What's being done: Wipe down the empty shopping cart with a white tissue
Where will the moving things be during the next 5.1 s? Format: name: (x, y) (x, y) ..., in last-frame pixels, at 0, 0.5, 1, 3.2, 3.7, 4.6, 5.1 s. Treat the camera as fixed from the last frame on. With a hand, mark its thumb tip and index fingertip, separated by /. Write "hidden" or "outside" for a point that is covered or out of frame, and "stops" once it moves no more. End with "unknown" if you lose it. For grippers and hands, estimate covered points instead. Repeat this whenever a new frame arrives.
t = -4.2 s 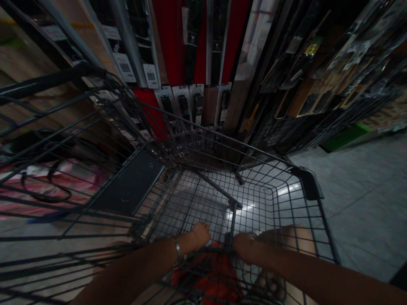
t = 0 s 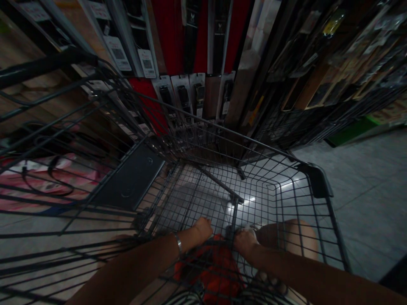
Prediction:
white tissue: hidden hidden (222, 223) hidden (193, 206) (193, 182) (189, 193)
left hand: (201, 241)/(207, 238) (202, 243)/(207, 240) (201, 243)/(207, 240) (185, 203)/(185, 194) (186, 201)/(186, 195) (190, 201)/(189, 197) (192, 202)/(192, 198)

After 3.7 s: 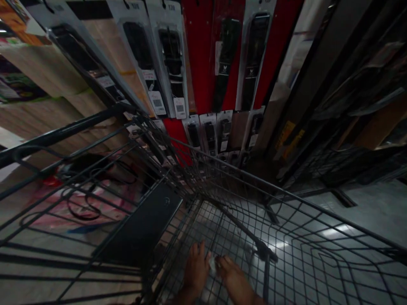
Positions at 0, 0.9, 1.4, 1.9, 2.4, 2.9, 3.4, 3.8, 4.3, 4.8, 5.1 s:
white tissue: (213, 264) (215, 228) (209, 243) (214, 213) (208, 205) (203, 209) (194, 227) (204, 202) (198, 227) (230, 223) (229, 228)
left hand: (205, 253)/(205, 243) (210, 256)/(209, 247) (212, 258)/(212, 249) (214, 257)/(213, 247) stops
right hand: (222, 270)/(212, 267) (219, 232)/(212, 229) (221, 245)/(209, 240) (218, 219)/(210, 215) (212, 210)/(207, 208) (207, 212)/(203, 212) (197, 227)/(194, 229) (207, 205)/(204, 202) (203, 233)/(199, 233) (237, 228)/(229, 219) (239, 236)/(226, 229)

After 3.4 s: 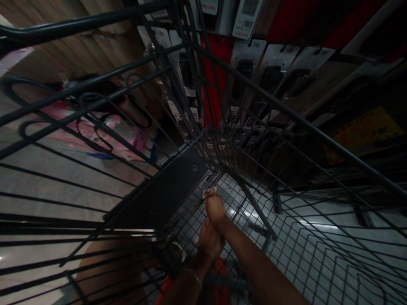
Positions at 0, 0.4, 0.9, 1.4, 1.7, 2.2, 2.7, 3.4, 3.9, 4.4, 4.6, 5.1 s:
white tissue: (207, 194) (223, 173) (210, 195) (247, 205) (245, 208) (247, 194) (234, 220) (253, 199) (233, 230) (232, 219) (231, 214) (201, 239)
right hand: (210, 195)/(205, 195) (226, 178)/(222, 172) (216, 203)/(210, 200) (255, 212)/(247, 199) (255, 221)/(241, 208) (248, 197)/(243, 195) (240, 225)/(229, 221) (260, 208)/(251, 194) (241, 245)/(230, 236) unknown

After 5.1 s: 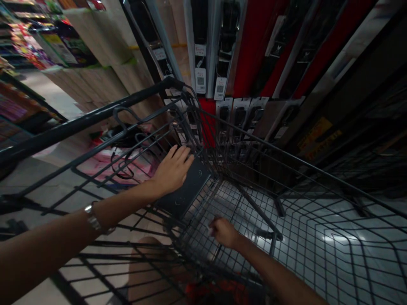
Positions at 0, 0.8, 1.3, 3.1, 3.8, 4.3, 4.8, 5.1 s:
white tissue: (212, 229) (181, 201) (184, 181) (199, 215) (196, 221) (193, 225) (184, 245) (184, 235)
left hand: (185, 171)/(195, 157) (169, 160)/(162, 131) (172, 162)/(162, 131) (171, 161)/(163, 133) (185, 203)/(191, 186) (189, 218)/(192, 207) (184, 223)/(190, 226) (184, 221)/(190, 228)
right hand: (216, 232)/(209, 232) (183, 208)/(179, 204) (184, 186)/(182, 183) (203, 220)/(196, 218) unknown

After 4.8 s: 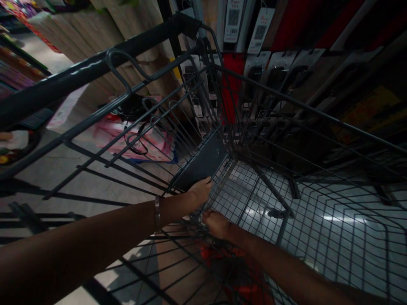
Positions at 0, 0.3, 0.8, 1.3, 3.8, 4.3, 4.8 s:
white tissue: (202, 219) (202, 210) (199, 215) (207, 223) hidden (252, 189) (248, 196)
left hand: (203, 200)/(209, 203) (203, 198)/(209, 205) (205, 203)/(207, 211) unknown
right hand: (209, 225)/(203, 224) (207, 214)/(201, 216) (203, 225)/(199, 226) (212, 231)/(208, 235) unknown

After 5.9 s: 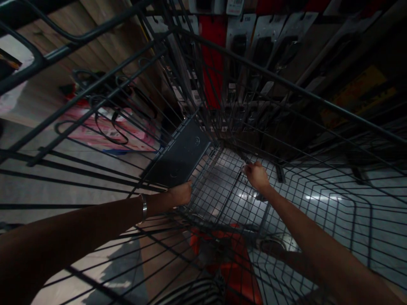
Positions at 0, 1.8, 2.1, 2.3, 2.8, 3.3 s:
white tissue: (245, 170) (248, 188) (231, 229) (226, 239) (255, 190) (243, 212)
left hand: (181, 196)/(181, 203) (229, 188)/(230, 181) (231, 186)/(230, 184) (232, 186)/(228, 185) (233, 190)/(229, 184) (231, 197)/(229, 185)
right hand: (246, 170)/(246, 171) (248, 189)/(245, 189) (235, 228)/(230, 228) (232, 246)/(227, 248) (258, 191)/(252, 188) (248, 218)/(241, 216)

